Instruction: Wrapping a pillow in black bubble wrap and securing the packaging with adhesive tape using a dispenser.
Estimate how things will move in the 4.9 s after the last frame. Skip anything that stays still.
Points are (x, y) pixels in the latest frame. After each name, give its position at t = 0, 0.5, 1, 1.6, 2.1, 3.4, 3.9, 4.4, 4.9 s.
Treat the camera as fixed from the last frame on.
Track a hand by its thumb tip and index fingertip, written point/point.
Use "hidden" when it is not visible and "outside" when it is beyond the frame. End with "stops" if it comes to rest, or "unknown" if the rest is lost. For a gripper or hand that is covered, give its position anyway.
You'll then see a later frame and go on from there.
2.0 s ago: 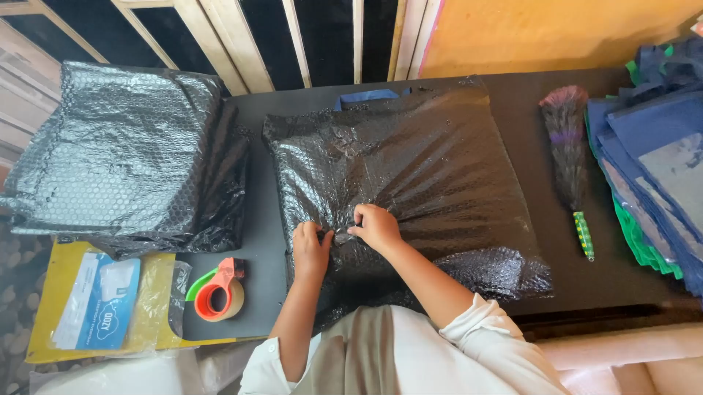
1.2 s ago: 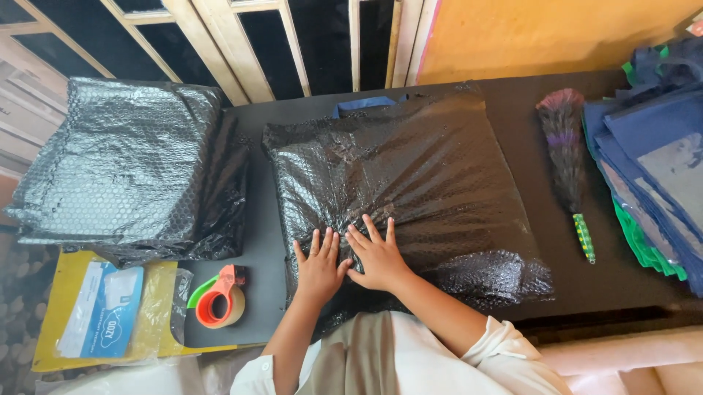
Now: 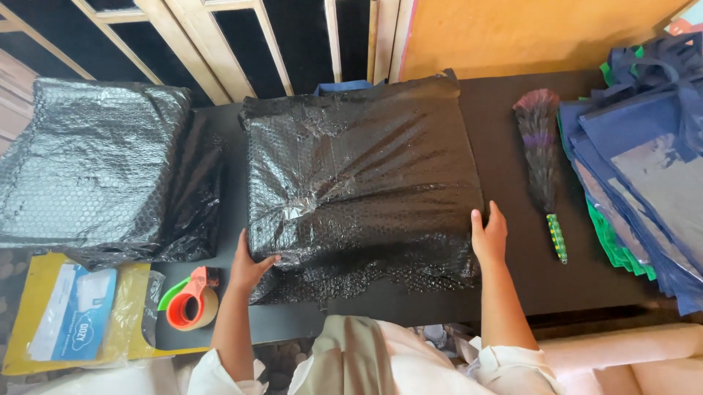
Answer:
orange and green tape dispenser: (191, 302) (191, 302) (191, 302) (202, 308) (266, 313) (361, 308) (365, 300) (354, 291) (346, 294)
left hand: (280, 256)/(243, 227) (276, 283)/(241, 263) (217, 325)/(187, 300) (206, 341)/(192, 341) (247, 351)/(270, 315) (359, 341)/(343, 329) (357, 334)/(343, 323) (352, 324)/(344, 315) (349, 327)/(338, 316)
right hand: (475, 212)/(492, 204) (374, 278)/(368, 262) (343, 290)/(339, 283) (280, 302)/(274, 285) (312, 324)/(296, 281) (403, 280)/(383, 279) (414, 278)/(406, 271) (383, 283)/(386, 266) (380, 283)/(380, 273)

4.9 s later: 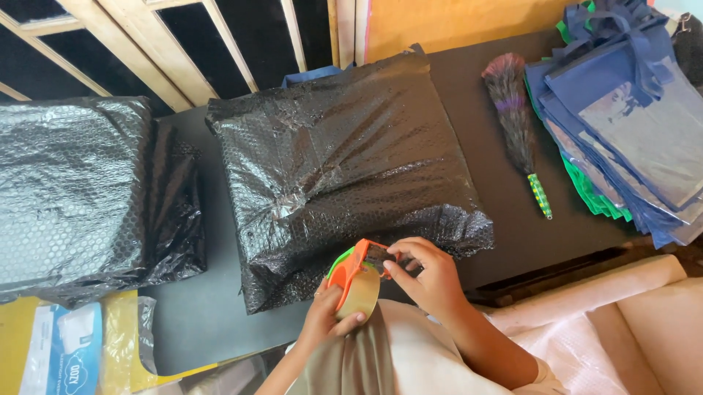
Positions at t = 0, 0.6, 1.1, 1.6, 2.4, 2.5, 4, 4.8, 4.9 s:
pillow wrapped in black bubble wrap: (341, 179) (341, 179) (341, 179) (341, 179) (343, 176) (340, 177) (346, 170) stops
orange and green tape dispenser: (358, 281) (354, 279) (231, 287) (207, 317) stops
left hand: (365, 313)/(350, 305) (359, 307)/(338, 311) (250, 302)/(233, 322) (235, 321)/(207, 328) (359, 290)/(353, 242) (349, 293)/(347, 241) (309, 309)/(302, 277) (291, 256)/(291, 252) (297, 255)/(292, 249)
right hand: (390, 263)/(388, 254) (386, 260)/(386, 261) (405, 240)/(400, 236) (368, 262)/(362, 242) (366, 273)/(361, 240) (387, 274)/(377, 244) (448, 263)/(430, 244) (438, 216)/(438, 215) (433, 214)/(435, 212)

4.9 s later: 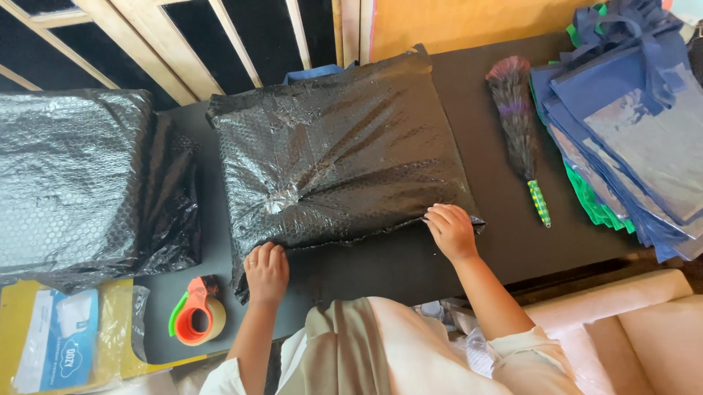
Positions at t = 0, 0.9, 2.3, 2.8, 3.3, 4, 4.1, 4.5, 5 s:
orange and green tape dispenser: (197, 314) (197, 314) (197, 314) (186, 315) (206, 311) (296, 305) (306, 304) (321, 299) (325, 299)
left hand: (286, 254)/(281, 248) (307, 254)/(308, 251) (310, 239)/(309, 227) (219, 291)/(213, 283) (216, 335)/(164, 308) (294, 356)/(260, 287) (307, 353)/(273, 285) (330, 344)/(293, 280) (337, 342)/(320, 320)
right hand: (424, 218)/(426, 216) (424, 217)/(427, 214) (383, 239)/(385, 229) (357, 238)/(380, 229) (372, 252)/(373, 251) (328, 277)/(320, 256) (325, 280)/(320, 258) (344, 272)/(344, 268) (349, 281)/(356, 282)

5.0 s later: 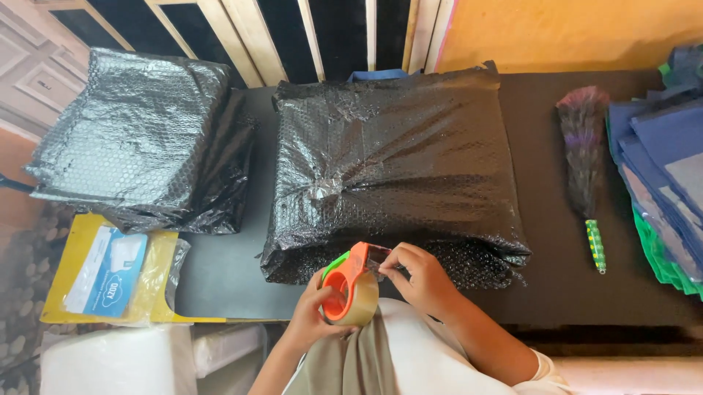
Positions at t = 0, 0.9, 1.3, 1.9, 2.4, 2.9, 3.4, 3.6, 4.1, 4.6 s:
orange and green tape dispenser: (350, 287) (363, 284) (363, 278) (366, 288) (355, 293) (355, 303) (348, 298) (345, 299) (246, 322) outside
strip of clear tape: hidden (398, 268) (415, 257) (407, 256) (402, 261) (397, 264) (381, 269) (377, 271) (324, 281) (195, 311)
left hand: (358, 327)/(344, 302) (356, 311)/(342, 308) (361, 311)/(338, 302) (355, 311)/(337, 310) (345, 312)/(320, 314) (343, 329)/(320, 325) (331, 325)/(316, 327) (330, 323)/(319, 330) (241, 358)/(241, 349) outside
right hand: (382, 269)/(389, 271) (410, 260)/(425, 263) (435, 240)/(453, 246) (413, 239)/(426, 240) (417, 243)/(429, 244) (404, 244)/(417, 245) (379, 258)/(386, 263) (375, 261)/(364, 266) (331, 276)/(332, 273) (198, 306)/(200, 303)

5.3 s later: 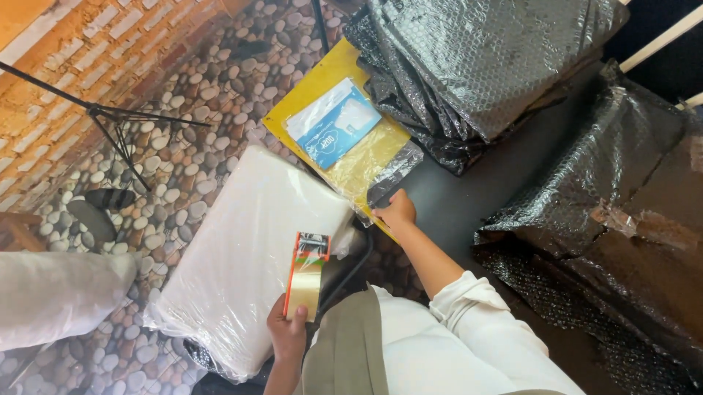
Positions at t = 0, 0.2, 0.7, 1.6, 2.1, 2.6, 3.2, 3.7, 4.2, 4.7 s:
orange and green tape dispenser: (306, 276) (322, 274) (384, 288) (448, 295) (420, 275) (429, 277) (429, 275) (431, 276) stops
left hand: (304, 303)/(304, 309) (318, 303)/(316, 305) (376, 317)/(349, 312) (429, 321)/(399, 308) (435, 319)/(404, 305) (446, 320)/(410, 306) stops
right hand: (373, 210)/(392, 204) (372, 205)/(390, 208) (428, 250)/(399, 247) (515, 269)/(490, 262) (488, 272)/(481, 254) (484, 266)/(476, 244) (483, 259)/(476, 245) (479, 255)/(475, 246) (479, 252)/(482, 253) (482, 260)/(484, 260)

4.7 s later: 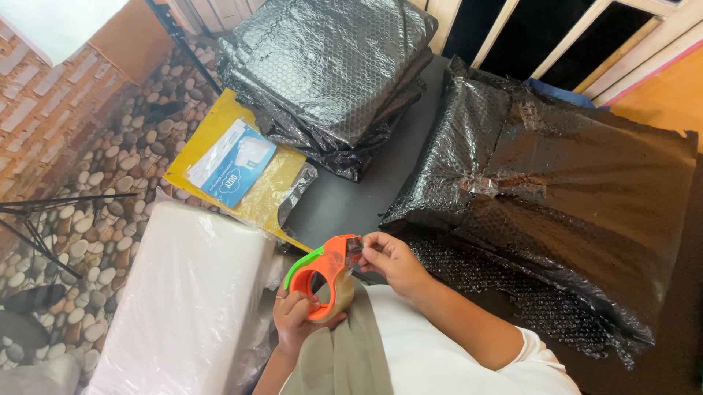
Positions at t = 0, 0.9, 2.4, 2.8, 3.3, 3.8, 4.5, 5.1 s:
orange and green tape dispenser: (324, 281) (334, 272) (331, 307) (327, 313) (326, 310) (327, 309) (316, 319) (267, 335)
strip of clear tape: hidden hidden (379, 256) (368, 263) (366, 264) (366, 263) (337, 277) (298, 256)
left hand: (347, 313)/(311, 312) (331, 301)/(320, 309) (317, 324)/(295, 333) (304, 340)/(315, 333) (314, 328)/(291, 339) (312, 328)/(319, 332) (306, 347)/(318, 330) (255, 367)/(273, 357)
right hand: (363, 251)/(366, 250) (369, 259)/(370, 262) (393, 232)/(394, 232) (372, 245)/(374, 246) (370, 246)/(372, 243) (370, 243)/(373, 245) (338, 270)/(345, 271) (306, 248)/(300, 244)

